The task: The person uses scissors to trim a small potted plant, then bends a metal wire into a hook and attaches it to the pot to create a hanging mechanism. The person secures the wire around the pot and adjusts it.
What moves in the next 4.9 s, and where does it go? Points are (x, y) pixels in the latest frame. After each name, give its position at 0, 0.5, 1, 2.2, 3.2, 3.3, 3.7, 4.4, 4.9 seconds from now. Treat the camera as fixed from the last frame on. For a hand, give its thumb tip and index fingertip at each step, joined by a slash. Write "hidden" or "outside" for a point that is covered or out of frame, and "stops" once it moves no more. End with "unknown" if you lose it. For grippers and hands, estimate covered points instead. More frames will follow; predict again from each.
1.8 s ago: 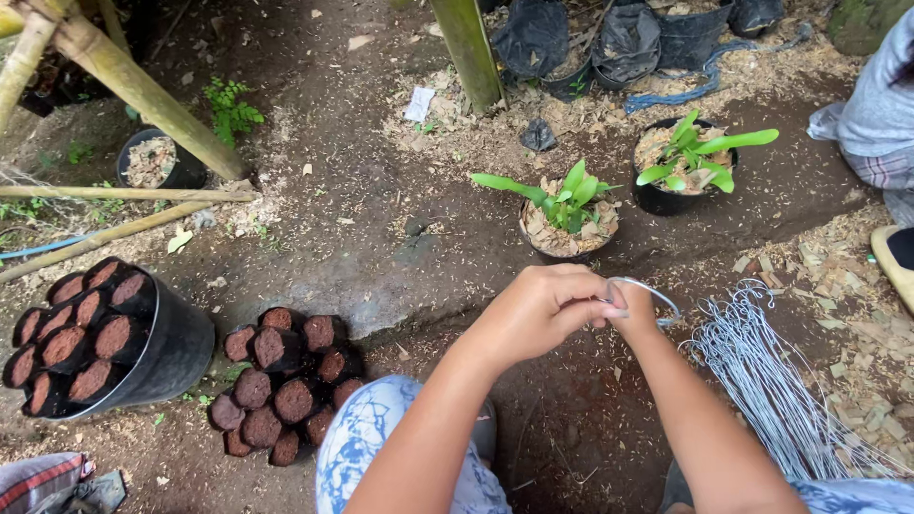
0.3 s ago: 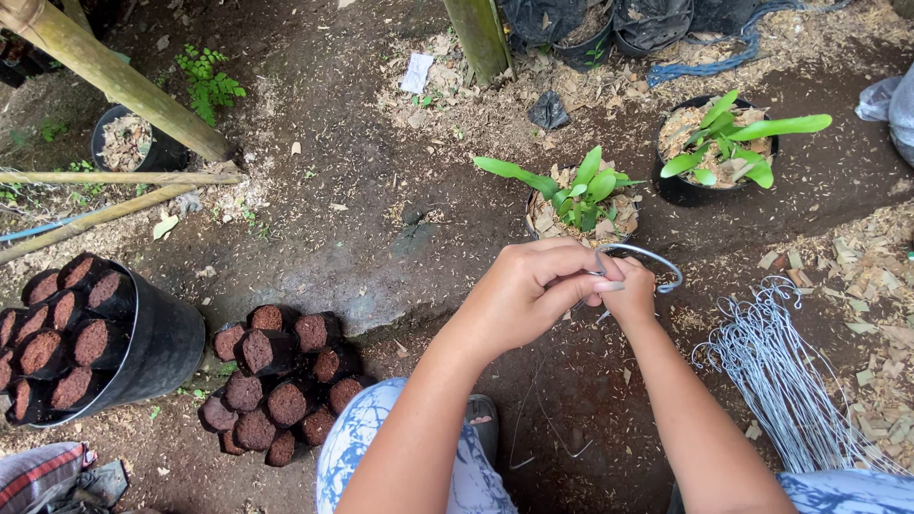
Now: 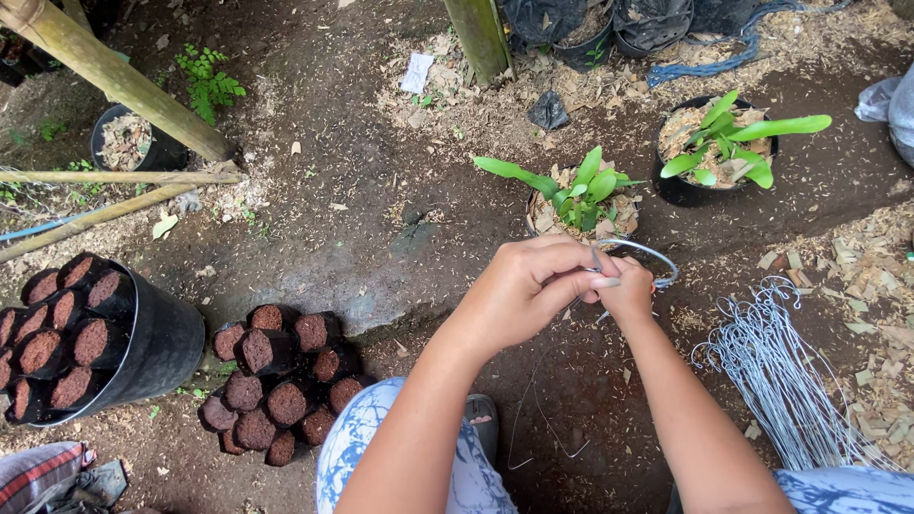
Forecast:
three-strand wire pot hanger with hook: (597, 266) (601, 273) (597, 256) (621, 249) (595, 249) (595, 250) (599, 247) (587, 219) (633, 185)
small potted plant with one long leaf: (583, 208) (583, 208) (583, 208) (583, 208) (563, 196) (563, 197) (555, 196) (561, 201) (561, 201)
left hand: (598, 277)/(609, 271) (604, 287)/(606, 282) (592, 269)/(600, 258) (591, 264)/(600, 250) (595, 267)/(600, 256) (595, 270)/(601, 256) (598, 266)/(604, 255) (595, 233)/(597, 219) (631, 192)/(638, 181)
right hand: (593, 269)/(598, 257) (595, 275)/(596, 265) (602, 267)/(599, 243) (593, 254)/(597, 235) (586, 244)/(595, 245) (586, 244)/(597, 248) (575, 224)/(573, 214) (572, 230)/(570, 216) (561, 242)/(567, 207)

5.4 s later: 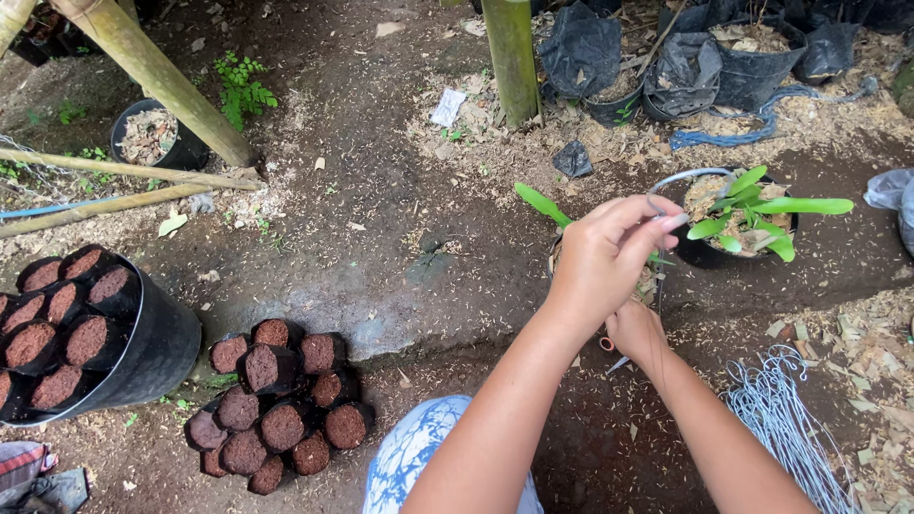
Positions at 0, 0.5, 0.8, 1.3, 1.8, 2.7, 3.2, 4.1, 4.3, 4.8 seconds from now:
three-strand wire pot hanger with hook: (658, 214) (631, 193) (622, 197) (632, 230) (599, 246) (611, 240) (619, 240) (606, 234) (605, 235) (597, 236)
small potted plant with one long leaf: (640, 268) (640, 268) (640, 268) (622, 281) (622, 281) (619, 276) (615, 275) stops
left hand: (667, 222)/(675, 212) (641, 199)/(645, 193) (636, 202)/(639, 196) (641, 242)/(650, 233) (612, 255)/(621, 249) (618, 248)/(628, 239) (622, 249)/(632, 242) (604, 245)/(614, 236) (601, 248)/(612, 239) (598, 250)/(606, 242)
right hand: (605, 306)/(605, 297) (611, 334)/(606, 308) (605, 330)/(607, 306) (601, 324)/(608, 310) (601, 326)/(610, 317) (592, 313)/(604, 310) (592, 314)/(599, 312) (596, 312)/(599, 305) (594, 314)/(596, 304) (597, 305)/(596, 301)

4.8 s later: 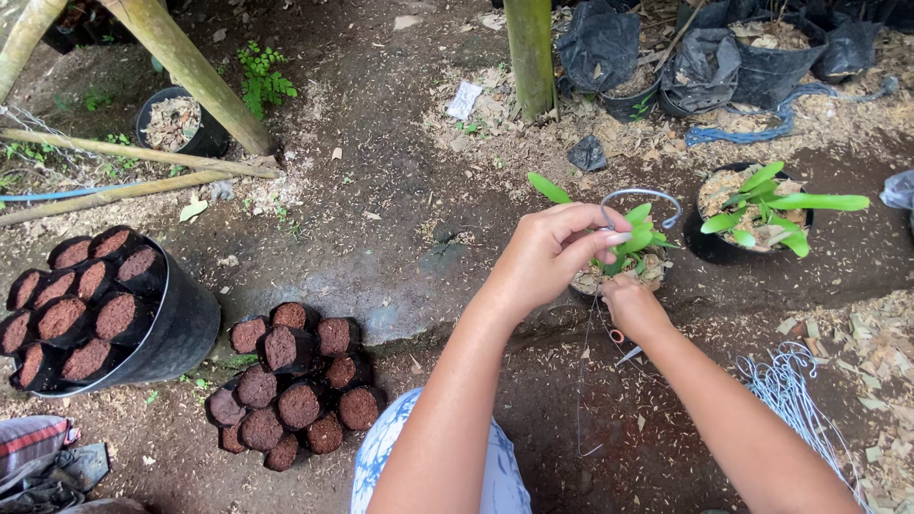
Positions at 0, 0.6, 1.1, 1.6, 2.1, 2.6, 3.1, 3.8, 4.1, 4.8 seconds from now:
three-strand wire pot hanger with hook: (611, 228) (613, 225) (665, 262) (651, 250) (676, 277) (619, 245) (595, 240) (618, 226) (617, 225) (606, 193)
small potted plant with one long leaf: (624, 263) (627, 258) (650, 253) (650, 253) (650, 253) (650, 253) (650, 253) (647, 257) (626, 256) (622, 254)
left hand: (615, 238)/(623, 231) (612, 232)/(621, 232) (663, 251)/(676, 263) (646, 233)/(657, 246) (678, 262)/(687, 278) (618, 227)/(628, 242) (616, 245)/(619, 246) (622, 238)/(634, 226) (623, 246)/(637, 231) (615, 237)/(613, 196)
right hand: (608, 299)/(607, 295) (626, 302)/(614, 294) (675, 286)/(670, 271) (687, 346)/(694, 333) (689, 353)/(679, 344) (715, 384)/(712, 358) (791, 350)/(773, 379) (630, 282)/(609, 285) (634, 280)/(614, 285) (678, 252)/(681, 238)

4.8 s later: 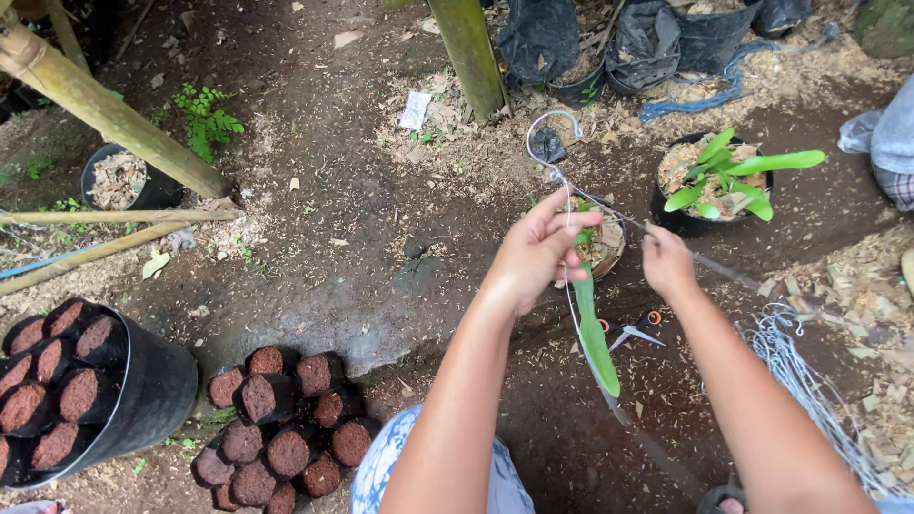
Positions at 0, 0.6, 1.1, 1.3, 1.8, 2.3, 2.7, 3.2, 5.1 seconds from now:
three-strand wire pot hanger with hook: (563, 183) (568, 174) (577, 183) (574, 181) (555, 178) (648, 149) (643, 136) (748, 77) (728, 152)
left hand: (574, 229)/(567, 186) (577, 218)/(562, 174) (596, 218)/(578, 181) (588, 222)/(568, 179) (567, 222)/(551, 180) (547, 221)/(541, 218) (541, 267)/(536, 272) (538, 268)/(542, 267) (842, 452)/(890, 458)
right hand: (645, 230)/(646, 216) (811, 333)/(877, 313) (857, 337)/outside (870, 338)/outside (753, 336)/(754, 330) (613, 350)/(618, 343) (631, 332)/(639, 324) (665, 329)/(676, 324) (633, 326)/(647, 311)

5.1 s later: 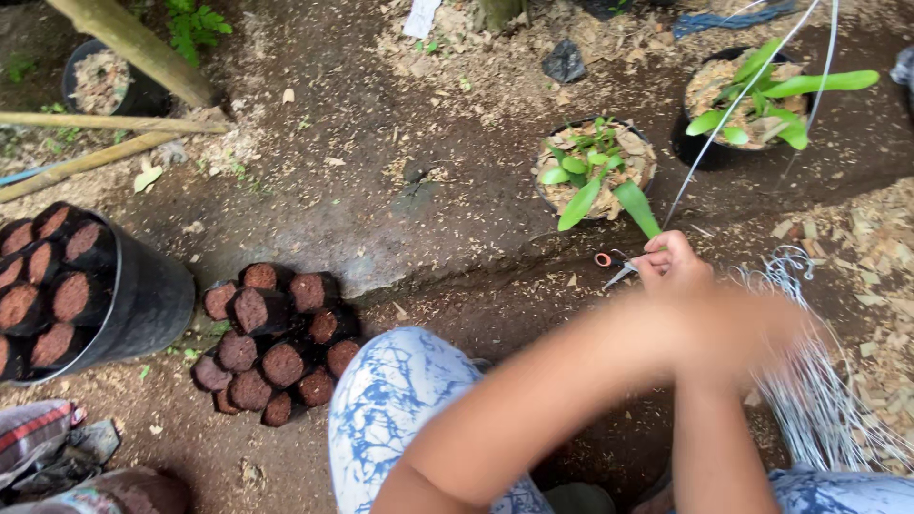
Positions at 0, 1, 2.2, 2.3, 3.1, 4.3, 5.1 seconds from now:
three-strand wire pot hanger with hook: (771, 60) (801, 29) (835, 22) (830, 12) (817, 28) (790, 14) outside
left hand: (846, 376)/(899, 384) (586, 243)/(596, 217) (554, 222)/(573, 217) (559, 220)/(570, 216) (600, 234)/(595, 229) (570, 210)/(568, 196) (528, 171)/(516, 179)
right hand: (636, 258)/(653, 243) (637, 265)/(651, 256) (620, 269)/(637, 259) (623, 268)/(639, 259) (627, 271)/(641, 264) (647, 270)/(664, 263) (649, 268)/(663, 263)

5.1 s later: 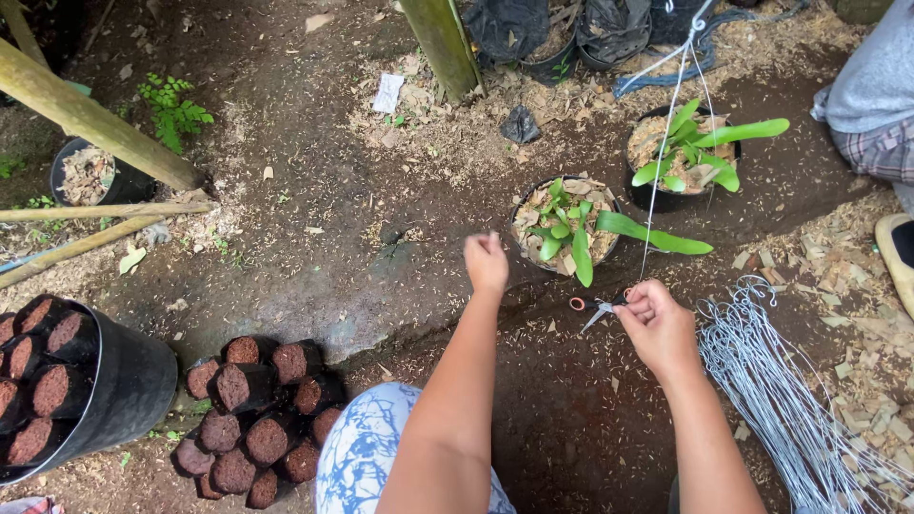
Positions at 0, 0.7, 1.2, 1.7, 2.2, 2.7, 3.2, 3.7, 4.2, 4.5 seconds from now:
three-strand wire pot hanger with hook: (685, 60) (659, 62) (679, 62) (767, 42) (739, 35) (710, 142) (737, 114) (723, 130) (739, 141) (734, 179)
small potted plant with one long leaf: (566, 224) (568, 225) (574, 239) (538, 249) (507, 273) (519, 258) (518, 246) (517, 240) stops
left hand: (496, 226)/(486, 234) (541, 255)/(539, 260) (538, 267)/(536, 257) (481, 238)/(494, 239) (465, 247)/(476, 248) (481, 229)/(486, 227) (469, 192)/(456, 180) (562, 294)/(565, 278) (530, 290)/(538, 270) (531, 292)/(549, 275)
right hand: (617, 310)/(629, 305) (623, 310)/(637, 303) (633, 319)/(644, 313) (645, 323)/(654, 308) (605, 326)/(617, 315) (614, 320)/(625, 313) (573, 313)/(585, 306) (582, 283)/(595, 277) (571, 308)/(583, 304) (570, 309)/(583, 306)

